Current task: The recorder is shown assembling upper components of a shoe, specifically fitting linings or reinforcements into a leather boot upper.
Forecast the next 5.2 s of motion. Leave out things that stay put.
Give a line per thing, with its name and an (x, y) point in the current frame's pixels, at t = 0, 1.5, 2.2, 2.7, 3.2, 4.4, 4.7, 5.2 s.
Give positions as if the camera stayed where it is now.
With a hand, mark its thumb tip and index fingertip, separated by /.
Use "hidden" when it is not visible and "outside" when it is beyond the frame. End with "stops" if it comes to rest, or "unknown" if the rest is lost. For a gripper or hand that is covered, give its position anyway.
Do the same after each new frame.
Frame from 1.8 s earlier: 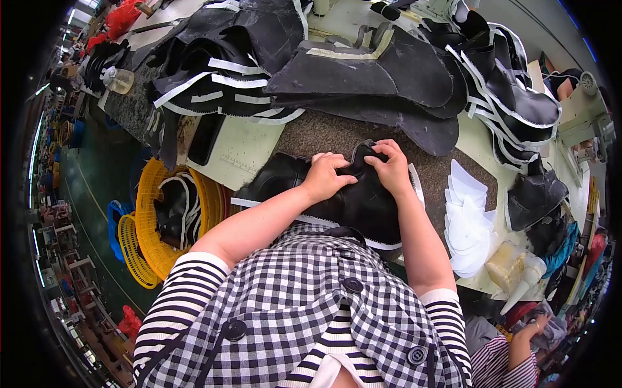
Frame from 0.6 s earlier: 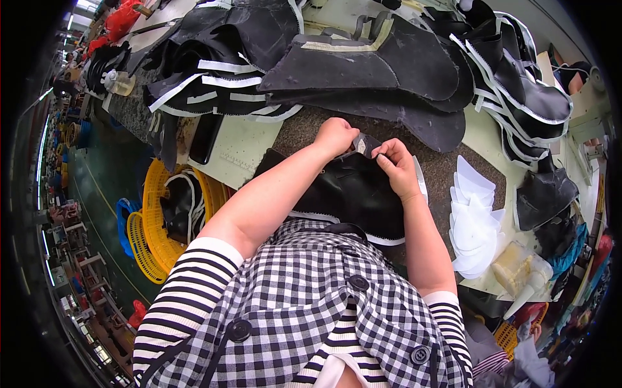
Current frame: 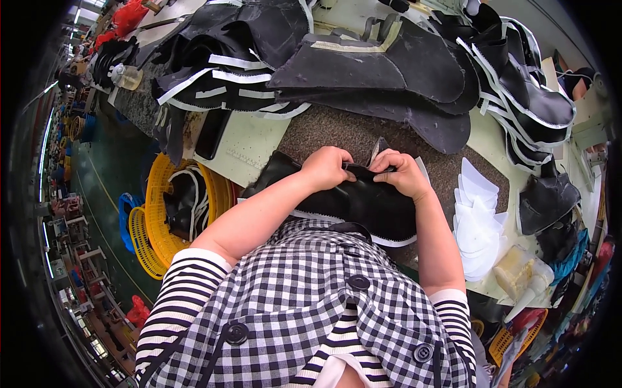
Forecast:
black leather boot upper with white edging: (350, 197) (355, 193) (351, 190) (352, 189) (354, 191) (357, 190) stops
left hand: (353, 180)/(349, 169) (355, 162)/(356, 154) (354, 166)/(349, 157) (366, 137)/(358, 149) (363, 157)/(351, 160) (377, 154)/(360, 148) (367, 144)/(363, 145) (363, 138)/(366, 141)
right hand: (375, 182)/(378, 175) (366, 151)/(369, 144) (363, 146)/(367, 137) (366, 151)/(373, 141) (366, 147)/(368, 138) (366, 146)/(372, 133) (368, 155)/(382, 132) (374, 151)/(383, 143)

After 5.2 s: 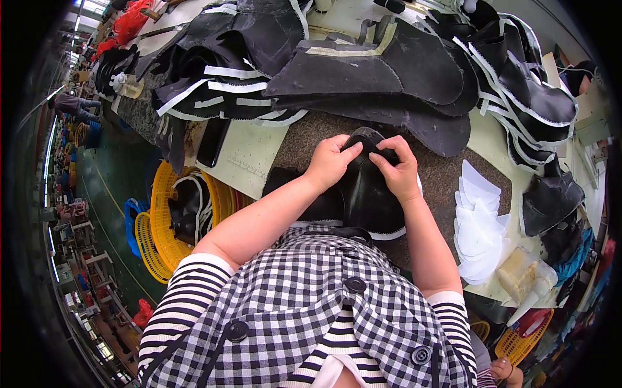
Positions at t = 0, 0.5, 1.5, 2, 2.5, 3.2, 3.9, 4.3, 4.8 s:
black leather boot upper with white edging: (358, 192) (358, 190) (361, 192) (361, 205) (337, 191) (320, 185) (338, 190) (342, 194) (320, 228)
left hand: (360, 144)/(363, 146) (367, 144)/(364, 146) (360, 172)/(360, 158) (354, 196)/(345, 183) (342, 190)/(361, 169) (279, 201)/(290, 189) (332, 216)/(345, 199) (353, 165)/(347, 155) (329, 206)/(301, 196)
right hand: (371, 156)/(380, 148) (369, 155)/(374, 147) (389, 159)/(397, 136) (361, 129)/(369, 143) (389, 156)/(388, 138) (334, 180)/(323, 170) (395, 193)/(395, 186) (363, 149)/(364, 122) (347, 182)/(354, 172)

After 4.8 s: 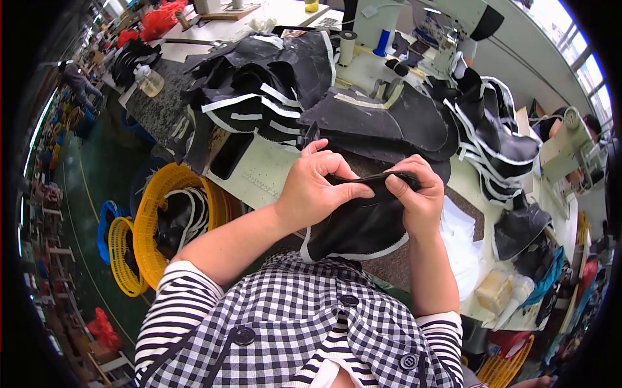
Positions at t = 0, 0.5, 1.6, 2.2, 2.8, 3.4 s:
black leather boot upper with white edging: (358, 215) (322, 268) (277, 254) (160, 239) (136, 232) (162, 215)
left hand: (367, 197)/(346, 190) (369, 226)/(359, 211) (282, 244)/(279, 234) (161, 222)/(184, 216) (160, 233)/(161, 235) (174, 234)/(168, 243)
right hand: (380, 182)/(385, 176) (373, 210)/(377, 202) (317, 163)/(324, 170) (207, 195)/(205, 176) (189, 172)/(192, 167) (243, 212)/(246, 211)

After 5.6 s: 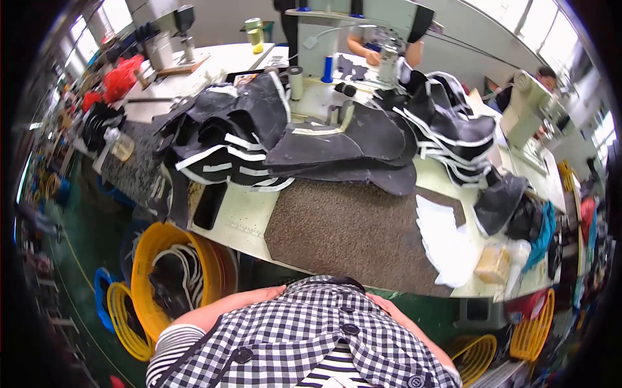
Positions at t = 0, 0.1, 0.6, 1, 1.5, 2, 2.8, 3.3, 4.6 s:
black leather boot upper with white edging: (255, 107) (255, 107) (255, 107) (259, 107) (344, 82) (384, 229) (337, 210) (346, 210) (346, 210)
translucent white crescent reinforcement: hidden hidden hidden hidden hidden hidden (433, 212) (437, 213) (481, 219)
fanned stack of translucent white crescent pieces: (445, 242) (445, 242) (445, 242) (445, 242) (445, 242) (445, 242) (445, 242) (445, 242) (426, 250)
left hand: (292, 289)/(298, 285) (280, 293)/(281, 287) (284, 167)/(275, 149) (255, 121)/(247, 108) (295, 60)/(310, 26) (309, 231)/(349, 222) (350, 248)/(355, 223) (403, 248)/(414, 225) (404, 219)/(395, 220)
right hand: (372, 297)/(363, 293) (379, 283)/(375, 278) (358, 256)/(360, 238) (356, 254)/(361, 237) (370, 235)/(363, 217) (425, 221)/(417, 207) (430, 217)/(432, 213) (434, 219)/(439, 209) (501, 224)/(499, 220)

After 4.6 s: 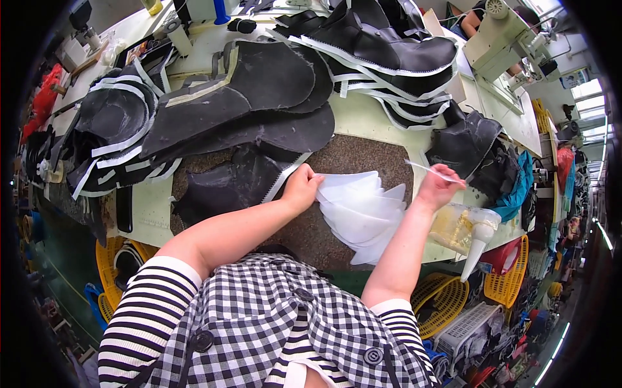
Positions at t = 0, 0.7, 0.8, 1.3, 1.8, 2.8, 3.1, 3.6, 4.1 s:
black leather boot upper with white edging: (238, 182) (238, 182) (232, 195) (243, 186) stops
translucent white crescent reinforcement: (434, 172) (262, 251) (261, 251) (226, 207) (225, 215) (234, 234) (230, 234) (233, 232) (234, 230)
left hand: (326, 177)/(315, 180) (226, 214)/(229, 212) (208, 235)/(207, 223) (230, 260)/(227, 235) (227, 247)/(221, 225) (221, 234)/(211, 222) (219, 239)/(203, 219) (255, 267)/(251, 236) (248, 263)/(253, 241)
right hand: (462, 181)/(458, 176) (263, 235)/(264, 230) (268, 258)/(267, 251) (231, 218)/(232, 216) (244, 215)/(244, 207) (248, 229)/(249, 217) (248, 230)/(248, 217) (251, 226)/(251, 217) (255, 222)/(250, 209)

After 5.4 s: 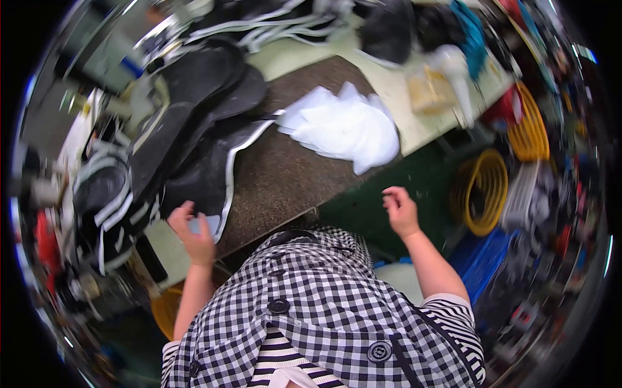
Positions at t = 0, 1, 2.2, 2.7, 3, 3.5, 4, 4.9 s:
stack of white notched half-round pieces: hidden (383, 307) (373, 301) (363, 250) (376, 190) (373, 121) (348, 152) (331, 134)
left hand: (200, 217)/(188, 205) (272, 211)/(286, 193) (274, 216)/(288, 199) (287, 222)/(297, 201) (303, 204)/(313, 183) (327, 148)/(332, 123) (333, 115)/(338, 102) (230, 170)/(240, 161)
right hand: (391, 198)/(389, 194) (370, 285)/(376, 282) (385, 312)/(384, 306) (382, 259)/(391, 243) (395, 198)/(391, 184) (394, 118)/(390, 109) (338, 136)/(331, 122) (273, 184)/(266, 182)

